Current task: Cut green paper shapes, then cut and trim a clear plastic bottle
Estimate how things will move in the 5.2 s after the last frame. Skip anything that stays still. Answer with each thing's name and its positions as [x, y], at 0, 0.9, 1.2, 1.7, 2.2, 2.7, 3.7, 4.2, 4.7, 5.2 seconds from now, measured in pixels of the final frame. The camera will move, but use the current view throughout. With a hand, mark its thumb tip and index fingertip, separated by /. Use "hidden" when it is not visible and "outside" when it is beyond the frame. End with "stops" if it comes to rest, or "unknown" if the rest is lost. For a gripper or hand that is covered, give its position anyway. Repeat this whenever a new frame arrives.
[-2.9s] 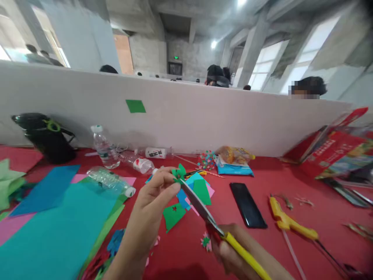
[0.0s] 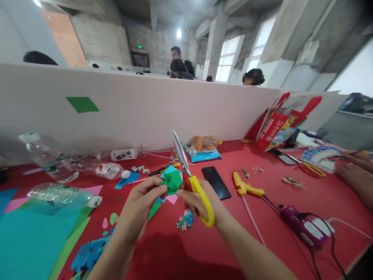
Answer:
scissors with yellow and red handles: [189, 177] [206, 165] [203, 168] [180, 187] [177, 185] [183, 184] [191, 181] [185, 196] [174, 211] [174, 211]
small green paper scrap: [172, 182] [184, 185] [181, 189] [165, 211] hidden hidden hidden hidden hidden hidden
green paper with star-shaped hole: [154, 208] [154, 208] [154, 208] [154, 208] [154, 208] [148, 202] [171, 194] [125, 171] [126, 174] [132, 175]
left hand: [167, 185]/[164, 191] [190, 217]/[187, 223] [190, 210]/[186, 214] [157, 212]/[153, 210] [137, 218]/[135, 209] [147, 203]/[149, 202] [171, 207]/[172, 208] [133, 177]/[127, 186] [133, 181]/[134, 185] [137, 182]/[136, 189]
right hand: [174, 190]/[183, 197] [195, 182]/[201, 187] [193, 188]/[195, 191] [176, 208]/[182, 211] [167, 203]/[176, 208] [169, 202]/[182, 204] [182, 202]/[188, 204] [175, 220]/[186, 214] [165, 227]/[183, 231] [165, 226]/[184, 229]

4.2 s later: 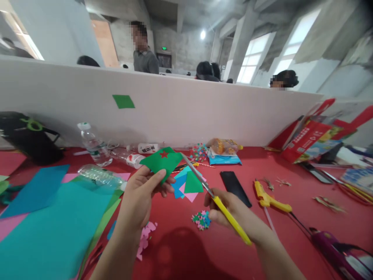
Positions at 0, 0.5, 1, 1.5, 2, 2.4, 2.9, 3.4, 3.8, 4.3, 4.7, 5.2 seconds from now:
scissors with yellow and red handles: [212, 194] [203, 206] [203, 206] [203, 206] [201, 205] [199, 205] [198, 203] [221, 177] [233, 170] [224, 171] [220, 175] [226, 175]
green paper with star-shaped hole: [163, 162] [166, 165] [170, 166] [170, 166] [168, 164] [165, 165] [171, 166] [183, 174] [193, 181] [177, 194] [175, 195] [173, 196]
small green paper piece: hidden hidden hidden hidden hidden hidden hidden hidden [212, 183] [205, 188] [199, 190] [202, 185]
left hand: [168, 169]/[162, 176] [169, 172]/[169, 176] [172, 174]/[170, 179] [171, 175]/[168, 182] [171, 172]/[172, 176] [171, 172]/[170, 184] [177, 174]/[175, 189] [185, 181]/[184, 191] [195, 186]/[188, 195] [184, 191]/[181, 190] [202, 198]/[197, 199] [199, 187]/[198, 198]
right hand: [204, 215]/[210, 212] [199, 219]/[209, 226] [199, 218]/[211, 225] [200, 217]/[210, 228] [198, 214]/[208, 228] [196, 214]/[203, 230] [194, 209]/[198, 228] [208, 189]/[213, 208] [218, 179]/[224, 185] [209, 186]/[214, 191] [206, 190]/[212, 203] [208, 190]/[213, 204]

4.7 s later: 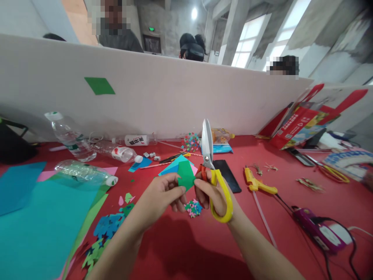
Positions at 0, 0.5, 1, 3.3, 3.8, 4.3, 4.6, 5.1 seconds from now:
scissors with yellow and red handles: [209, 164] [214, 164] [190, 198] [184, 177] [170, 172] [186, 186] [185, 182] [213, 152]
small green paper piece: [186, 181] [189, 176] [149, 160] [187, 168] [174, 173] [192, 176] [194, 171] [179, 167]
left hand: [189, 189]/[184, 191] [186, 178]/[185, 189] [149, 166]/[149, 172] [189, 176]/[186, 177] [173, 170]/[173, 171] [195, 179]/[188, 178] [196, 177]/[191, 178] [181, 168]/[181, 174]
right hand: [194, 180]/[201, 193] [196, 181]/[201, 194] [184, 222]/[193, 217] unknown

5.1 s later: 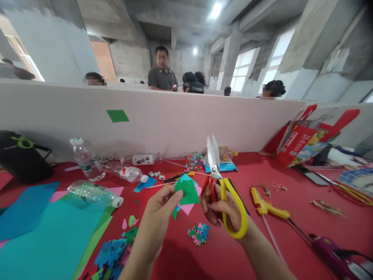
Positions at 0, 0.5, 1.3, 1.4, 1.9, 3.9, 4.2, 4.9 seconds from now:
scissors with yellow and red handles: [216, 173] [227, 177] [214, 212] [212, 213] [211, 221] hidden [213, 224] [213, 223]
small green paper piece: [185, 190] [203, 198] [177, 180] [175, 178] [180, 184] [182, 190] stops
left hand: [187, 191]/[187, 196] [201, 204]/[192, 216] [176, 183]/[177, 191] [175, 183]/[176, 191] [181, 187]/[182, 195] [181, 192]/[182, 202] stops
right hand: [209, 201]/[207, 198] [210, 200]/[215, 195] [207, 228]/[211, 231] [208, 231]/[212, 234] [211, 237]/[210, 243] unknown

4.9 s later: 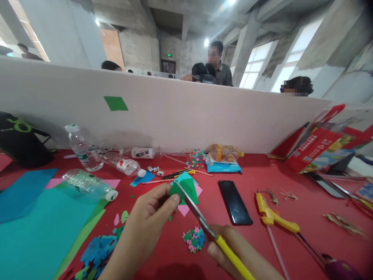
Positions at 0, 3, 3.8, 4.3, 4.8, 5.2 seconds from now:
small green paper piece: [178, 192] [181, 193] [180, 186] [170, 185] stops
left hand: [178, 195]/[176, 208] [181, 192]/[178, 205] [185, 190]/[187, 201] [170, 184]/[173, 188] [173, 185]/[170, 193] [172, 187]/[172, 195]
right hand: [208, 245]/[204, 242] [208, 242]/[210, 264] [208, 240]/[211, 256] [204, 245]/[214, 265] [201, 250]/[214, 266] [202, 253]/[209, 266]

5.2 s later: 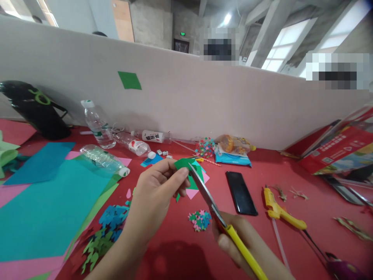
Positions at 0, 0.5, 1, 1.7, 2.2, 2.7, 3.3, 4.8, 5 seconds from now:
left hand: [186, 168]/[187, 176] [186, 168]/[185, 177] [186, 170]/[181, 178] [185, 172]/[181, 180] [184, 172]/[181, 181] [181, 169]/[181, 176] [182, 171]/[182, 178] [188, 173]/[185, 184] [185, 173]/[184, 183]
right hand: [214, 233]/[217, 244] [216, 229]/[225, 244] unknown

